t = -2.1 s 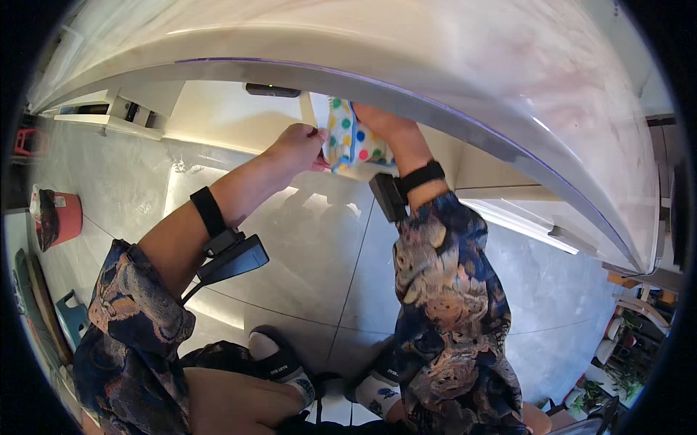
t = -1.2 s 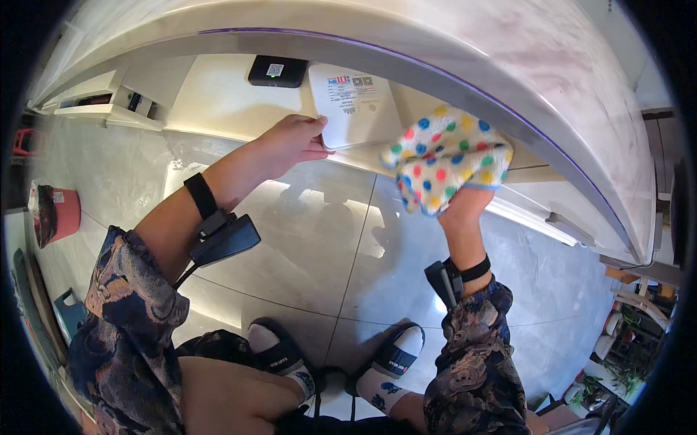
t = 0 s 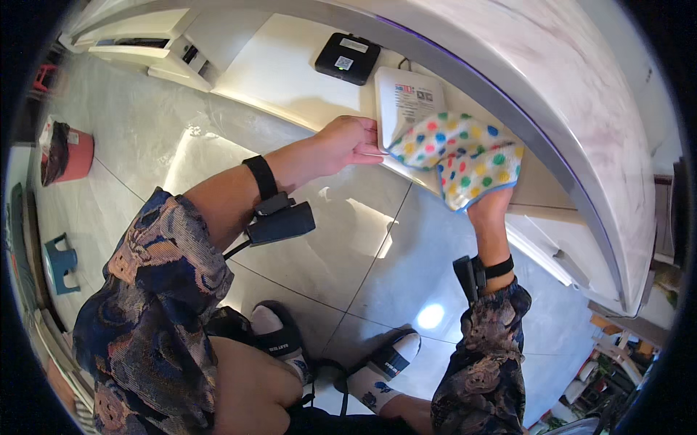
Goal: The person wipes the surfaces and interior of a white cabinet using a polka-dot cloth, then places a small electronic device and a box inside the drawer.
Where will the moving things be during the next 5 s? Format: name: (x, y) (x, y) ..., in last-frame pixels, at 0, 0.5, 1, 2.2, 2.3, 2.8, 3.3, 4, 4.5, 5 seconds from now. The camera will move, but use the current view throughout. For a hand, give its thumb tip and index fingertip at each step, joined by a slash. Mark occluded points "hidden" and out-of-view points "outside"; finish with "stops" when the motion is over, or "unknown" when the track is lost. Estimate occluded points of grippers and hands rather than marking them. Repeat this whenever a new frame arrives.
polka-dot cloth: (463, 156) (441, 126) (438, 105) (381, 117) (390, 129) (469, 143) (447, 111) (487, 151) (435, 110) (455, 120)
white router box: (412, 112) (392, 88) (399, 93) (380, 66) (387, 76) (402, 118) (414, 115) (418, 118) (412, 111) (410, 113)
left hand: (370, 138)/(388, 133) (410, 132)/(383, 92) (410, 124)/(385, 99) (392, 133)/(370, 110) (398, 144)/(378, 111) (379, 125)/(382, 126) (395, 130)/(395, 123) (395, 131)/(393, 123) (399, 128)/(398, 117) (400, 130)/(399, 121)
right hand: (502, 156)/(483, 140) (447, 117)/(440, 105) (453, 76)/(456, 63) (373, 142)/(365, 117) (380, 163)/(375, 134) (507, 152)/(489, 129) (441, 106)/(444, 101) (519, 150)/(499, 133) (431, 94)/(431, 86) (464, 113)/(445, 100)

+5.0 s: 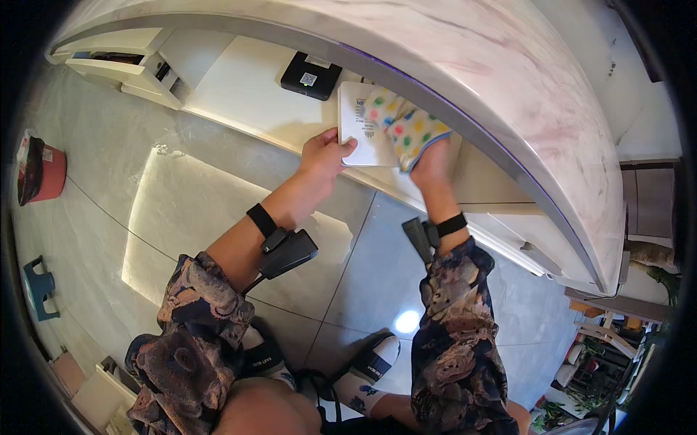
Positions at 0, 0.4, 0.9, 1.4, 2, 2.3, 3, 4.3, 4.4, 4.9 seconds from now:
polka-dot cloth: (406, 128) (367, 105) (368, 179) (448, 195) (401, 150) (386, 154) (453, 161) (471, 198) (463, 161) (432, 116)
white router box: (365, 125) (358, 131) (369, 119) (364, 132) (365, 132) (377, 102) (386, 126) (383, 86) (368, 68) (324, 61)
left hand: (356, 142)/(355, 133) (350, 142)/(349, 134) (308, 116)/(345, 131) (330, 128)/(346, 137) (335, 121)/(351, 129) (326, 118)/(361, 127) (359, 124)/(361, 121) (366, 71)/(378, 76) (348, 55)/(359, 61) (308, 34)/(332, 44)
right hand: (414, 121)/(396, 110) (368, 101)/(373, 97) (365, 170)/(354, 153) (480, 185)/(446, 167) (394, 153)/(394, 130) (395, 162)/(387, 134) (489, 140)/(481, 127) (468, 202)/(465, 186) (447, 166)/(443, 154) (404, 92)/(405, 86)

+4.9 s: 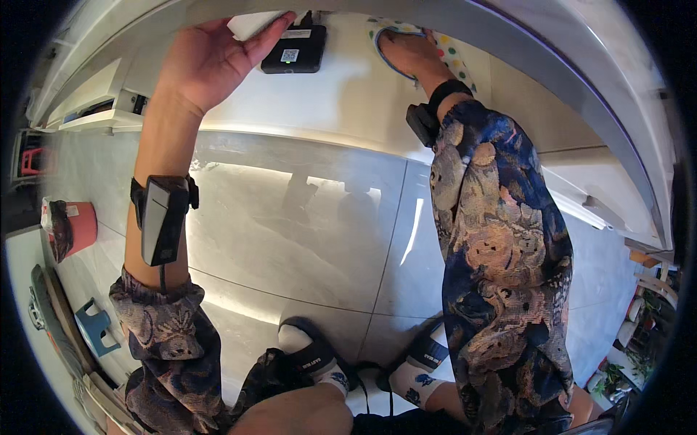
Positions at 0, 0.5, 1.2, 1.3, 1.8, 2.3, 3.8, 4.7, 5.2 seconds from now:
polka-dot cloth: (430, 52) (380, 66) (375, 106) (364, 122) (453, 165) (447, 80) (358, 131) (464, 188) (354, 165)
white router box: (257, 22) (262, 10) (290, 35) (288, 32) (300, 31) (305, 30) (345, 33) (381, 59) (384, 59)
left hand: (221, 1)/(262, 1) outside (235, 18)/(271, 9) (232, 18)/(271, 7) (224, 21)/(263, 14) (229, 22)/(267, 16) (307, 25)/(331, 30) (367, 60)/(358, 47) (376, 61)/(367, 47)
right hand: (385, 32)/(387, 26) (354, 94)/(368, 93) (344, 110)/(353, 109) (348, 157)/(351, 140) (466, 165)/(465, 139) (427, 81)/(434, 78) (332, 151)/(340, 121) (442, 190)/(461, 167) (315, 175)/(312, 147)

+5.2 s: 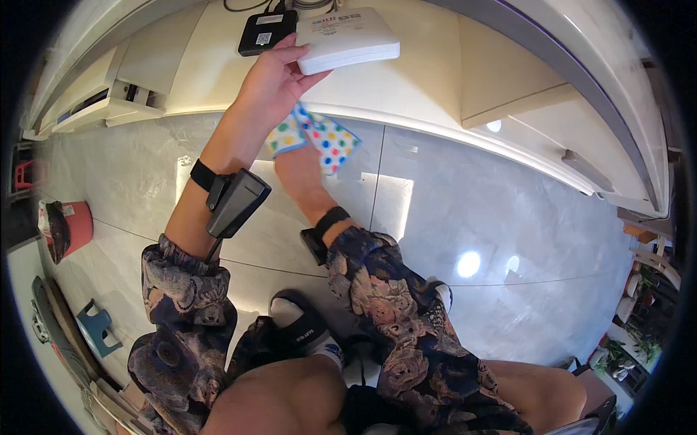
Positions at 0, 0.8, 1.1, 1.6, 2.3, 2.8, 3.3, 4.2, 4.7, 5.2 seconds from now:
polka-dot cloth: (314, 137) (389, 145) (317, 139) (391, 159) (388, 170) (386, 145) (405, 135) (167, 97) outside outside
white router box: (346, 40) (357, 40) (377, 45) (345, 15) (299, 45) hidden hidden hidden hidden hidden
left hand: (310, 47)/(308, 35) (311, 47)/(308, 35) (317, 49)/(311, 37) (325, 61)/(310, 41) (299, 76)/(289, 51) (268, 78)/(281, 48) unknown
right hand: (281, 149)/(276, 125) (358, 150)/(369, 130) (303, 161)/(307, 140) (404, 167)/(412, 149) (399, 170)/(401, 152) (347, 146)/(368, 125) (346, 137)/(372, 114) (161, 108)/(163, 93) unknown

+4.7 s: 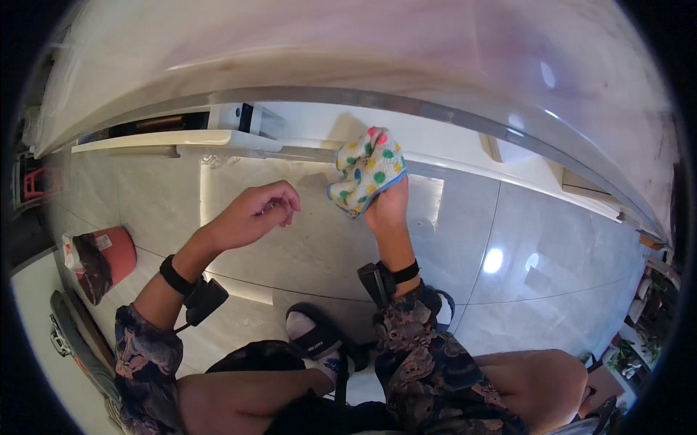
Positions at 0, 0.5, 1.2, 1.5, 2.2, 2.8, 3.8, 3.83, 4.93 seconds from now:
polka-dot cloth: (368, 171) (342, 152) (325, 175) (319, 149) (354, 144) (342, 148) (335, 144) (329, 150) (329, 100)
white drawer: (169, 132) (169, 132) (200, 150) (196, 153) (189, 153) (189, 146) stops
left hand: (290, 215)/(294, 215) (331, 227)/(339, 228) (283, 196)/(285, 182) (280, 203)/(281, 193) (285, 207)/(287, 196) (307, 216)/(311, 205) (321, 226)/(328, 222) (321, 225)/(328, 222) (320, 232)/(327, 227)
right hand: (386, 157)/(376, 141) (340, 154)/(333, 135) (321, 187)/(315, 167) (330, 175)/(327, 168) (367, 170)/(370, 170) (359, 174)/(359, 174) (351, 159)/(338, 139) (349, 166)/(334, 149) (326, 100)/(326, 96)

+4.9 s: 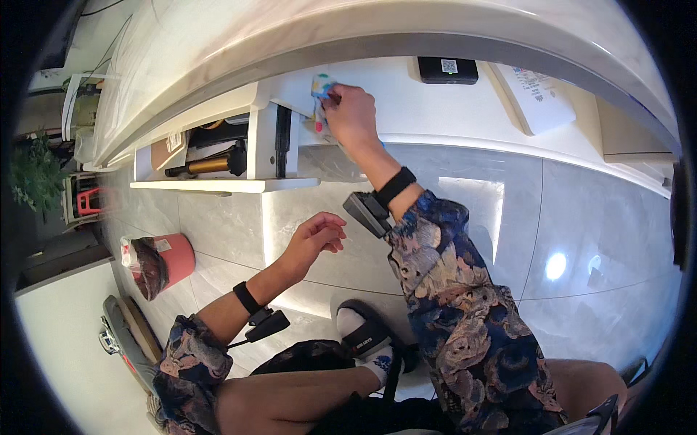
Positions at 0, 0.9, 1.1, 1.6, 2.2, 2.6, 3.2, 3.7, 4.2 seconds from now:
polka-dot cloth: (322, 102) (315, 97) (291, 95) (335, 109) (269, 118) (283, 141) (304, 146) (297, 148) (291, 158)
left hand: (329, 232)/(337, 227) (338, 229)/(346, 223) (331, 232)/(340, 226) (321, 239)/(328, 233) (315, 247)/(325, 241) (311, 249)/(320, 245) (314, 253)/(322, 246) (311, 260)/(318, 254) (317, 259)/(325, 254)
right hand: (318, 102)/(319, 99) (313, 107)/(319, 93) (296, 115)/(302, 93) (322, 108)/(323, 89) (273, 132)/(273, 122) (280, 134)/(281, 118) (306, 143)/(307, 128) (288, 136)/(286, 121) (299, 162)/(297, 150)

